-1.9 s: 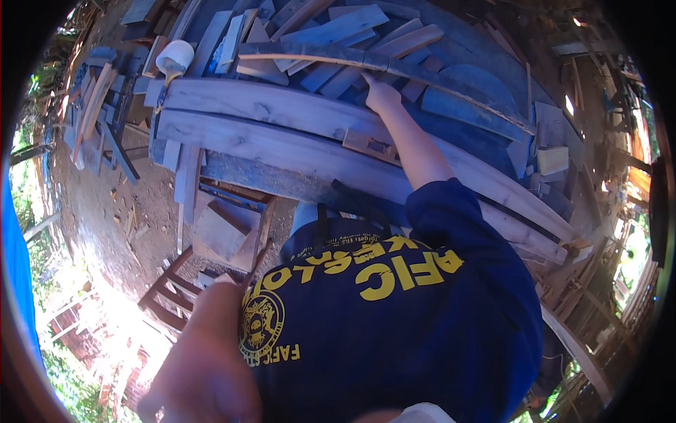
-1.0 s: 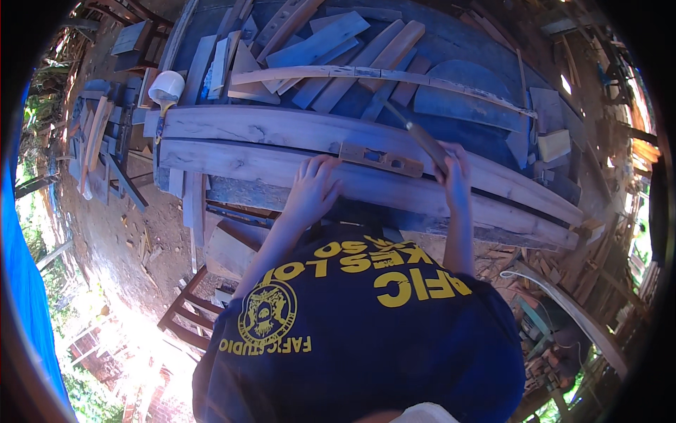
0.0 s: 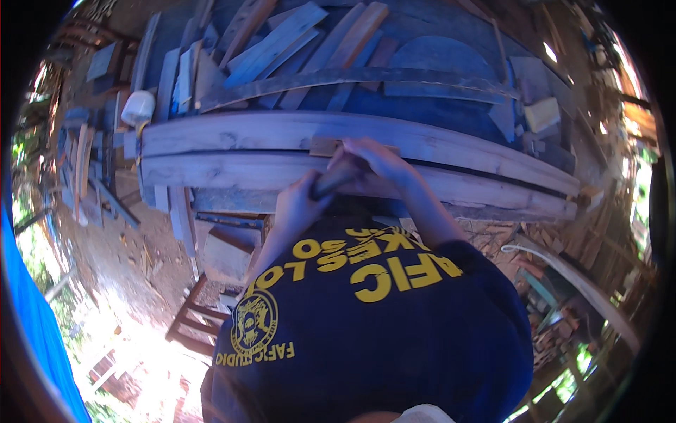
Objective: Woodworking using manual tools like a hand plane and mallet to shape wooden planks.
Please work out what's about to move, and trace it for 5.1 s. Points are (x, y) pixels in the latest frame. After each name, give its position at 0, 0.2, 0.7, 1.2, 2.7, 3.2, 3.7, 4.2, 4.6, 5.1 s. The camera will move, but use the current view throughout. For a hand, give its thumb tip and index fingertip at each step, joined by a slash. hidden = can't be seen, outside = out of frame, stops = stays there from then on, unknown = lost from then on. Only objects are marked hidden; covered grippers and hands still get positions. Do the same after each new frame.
wooden-handled chisel: (332, 180) (298, 188) (292, 201) (296, 204) (428, 203) (452, 176) (450, 171) (451, 161) (450, 161) (444, 160)
reddish-brown wooden mallet block: (380, 61) (380, 61) (385, 60) (379, 71) (448, 171) (464, 201) (472, 197) (515, 199) (493, 187) (544, 205)
left hand: (336, 193)/(322, 176) (306, 193)/(294, 191) (297, 206)/(285, 202) (300, 211)/(289, 205) (424, 207)/(430, 195) (450, 182)/(452, 172) (447, 177)/(451, 166) (451, 171)/(455, 156) (446, 170)/(451, 156) (441, 169)/(446, 155)
right hand: (348, 144)/(336, 157) (367, 84)/(364, 90) (366, 76)/(381, 62) (360, 88)/(377, 69) (444, 188)/(443, 176) (461, 214)/(459, 202) (472, 210)/(469, 198) (512, 230)/(514, 206) (485, 209)/(489, 201) (526, 220)/(528, 193)

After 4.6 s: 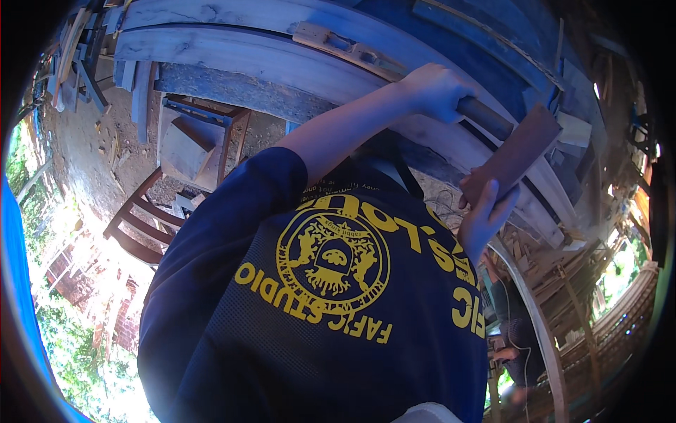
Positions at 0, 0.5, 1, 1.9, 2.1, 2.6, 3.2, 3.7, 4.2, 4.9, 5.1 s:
wooden-handled chisel: (466, 106) (459, 100) (450, 102) (448, 99) (447, 108) (454, 131) (446, 94) (463, 69) (468, 69) (312, 45) (330, 44)
reddish-brown wooden mallet block: (512, 157) (567, 209) (504, 140) (545, 180) (540, 184) (535, 191) (532, 169) (531, 166) (535, 141) (416, 42) (408, 59)
wooden hand plane body: (350, 50) (350, 50) (350, 50) (350, 50) (350, 50) (350, 50) (350, 50) (350, 50) (350, 50) (336, 42) (347, 46)
left hand: (458, 114)/(469, 101) (452, 110)/(464, 96) (444, 110)/(454, 97) (441, 106)/(447, 96) (440, 111)/(447, 103) (441, 130)/(450, 124) (443, 104)/(456, 84) (468, 78)/(472, 54) (468, 84)/(476, 61) (331, 45)/(327, 37) (348, 50)/(344, 42)
right hand: (494, 178)/(500, 172) (544, 215)/(552, 185) (482, 168)/(498, 163) (529, 188)/(535, 178) (530, 197)/(531, 187) (533, 203)/(526, 191) (529, 183)/(522, 174) (529, 178)/(526, 170) (532, 153)/(529, 143) (414, 56)/(407, 51) (406, 71)/(400, 70)

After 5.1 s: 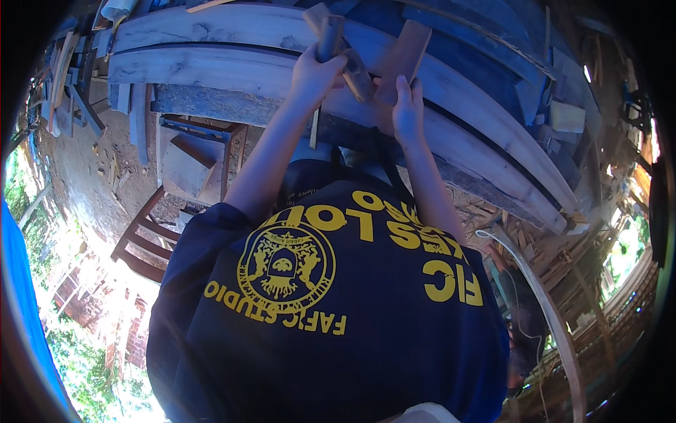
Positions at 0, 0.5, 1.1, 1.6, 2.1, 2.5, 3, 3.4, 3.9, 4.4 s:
wooden-handled chisel: (325, 55) (425, 129) (462, 132) (466, 128) (464, 125) (463, 127) (462, 123) (464, 110) (458, 125) (455, 145)
reddish-brown wooden mallet block: (402, 63) (473, 109) (511, 167) (518, 160) (511, 157) (511, 160) (539, 199) (509, 162) (565, 207) (556, 215)
left hand: (344, 59)/(338, 51) (430, 139)/(433, 121) (455, 142)/(466, 126) (459, 137)/(463, 124) (458, 133)/(463, 120) (457, 135)/(462, 122) (454, 131)/(463, 119) (461, 127)/(475, 108) (450, 132)/(461, 121) (443, 147)/(453, 135)
right hand: (401, 77)/(396, 75) (467, 129)/(465, 115) (508, 181)/(499, 166) (509, 176)/(511, 163) (503, 175)/(504, 163) (503, 178)/(505, 165) (525, 231)/(533, 207) (491, 201)/(513, 194) (545, 212)/(553, 200) (547, 227)/(551, 214)

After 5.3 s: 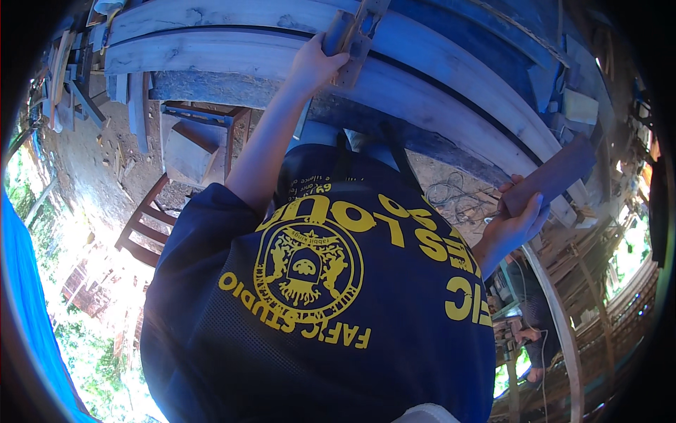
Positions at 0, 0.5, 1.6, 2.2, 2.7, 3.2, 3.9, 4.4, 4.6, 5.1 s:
wooden-handled chisel: (332, 47) (474, 112) (475, 93) (468, 104) (461, 95) (466, 95) (472, 95) (471, 89) (471, 86) (481, 104)
reddish-brown wooden mallet block: (549, 178) (553, 178) (555, 163) (551, 153) (571, 177) (578, 179) (575, 172) (578, 172) (611, 277) (616, 215)
wooden hand plane body: (361, 37) (340, 33) stops
left hand: (353, 55)/(338, 43) (473, 120)/(473, 101) (471, 108)/(474, 90) (460, 118)/(467, 98) (453, 107)/(464, 88) (458, 107)/(468, 89) (468, 109)/(476, 84) (466, 102)/(476, 79) (466, 101)/(477, 76) (475, 112)/(484, 89)
right hand: (543, 193)/(539, 183) (547, 193)/(547, 183) (543, 184)/(547, 175) (537, 177)/(541, 168) (556, 189)/(562, 172) (561, 197)/(575, 175) (558, 191)/(574, 168) (565, 189)/(576, 166) (588, 275)/(602, 233) (600, 229)/(606, 191)

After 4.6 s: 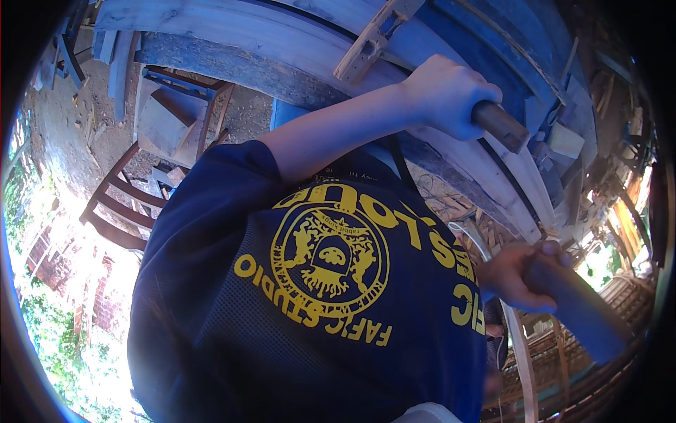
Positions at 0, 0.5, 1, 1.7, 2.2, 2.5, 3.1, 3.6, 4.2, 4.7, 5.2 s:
wooden-handled chisel: (480, 112) (486, 132) (470, 147) (471, 147) (471, 138) (458, 133) (468, 153) (369, 65) (427, 115) (477, 154) (482, 156)
reddish-brown wooden mallet block: (576, 306) (589, 257) (565, 228) (560, 224) (570, 329) (533, 198) (561, 234) (548, 206) (539, 200) (538, 209) (540, 206)
wooden hand plane body: (377, 37) (377, 37) (377, 37) (377, 37) (377, 37) (377, 37) (377, 37) (399, 43) (382, 54) stops
left hand: (471, 125)/(487, 104) (478, 138)/(492, 120) (464, 156)/(474, 139) (462, 156)/(475, 139) (466, 150)/(477, 132) (450, 135)/(460, 121) (457, 160)/(473, 142) (380, 75)/(396, 48) (422, 121)/(437, 107) (471, 150)/(488, 145) (477, 154)/(496, 147)
right hand: (555, 301)/(572, 266) (574, 268)/(583, 233) (552, 244)/(559, 218) (548, 240)/(555, 217) (541, 264)/(554, 251) (468, 208)/(476, 193) (543, 244)/(568, 227) (528, 225)/(547, 207) (520, 220)/(530, 201) (522, 226)/(533, 209) (522, 224)/(536, 208)

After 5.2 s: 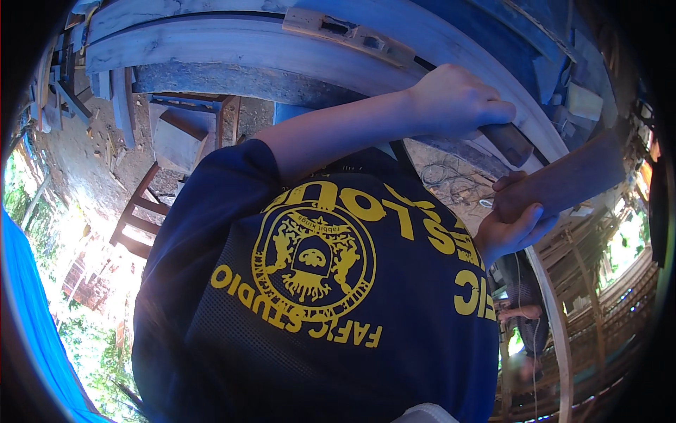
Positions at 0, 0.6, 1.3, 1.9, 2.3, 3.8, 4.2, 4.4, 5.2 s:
wooden-handled chisel: (488, 128) (487, 124) (487, 109) (489, 112) (481, 114) (304, 15) (326, 45) (295, 28) (288, 18)
reddish-brown wooden mallet block: (560, 179) (562, 177) (602, 266) (584, 289) (586, 221) (527, 159) (409, 75) (405, 74) (399, 78)
left hand: (483, 126)/(501, 116) (482, 120)/(498, 108) (483, 108)/(496, 96) (488, 112)/(500, 102) (478, 109)/(491, 103) outside (349, 40)/(336, 29) (317, 19)/(298, 9) outside/(303, 6)
right hand: (540, 202)/(557, 181) (538, 199)/(556, 176) (572, 266)/(591, 232) (571, 282)/(583, 250) (567, 233)/(578, 212) (519, 179)/(521, 172) (403, 105)/(423, 101) (397, 106)/(416, 104) (390, 111)/(409, 107)

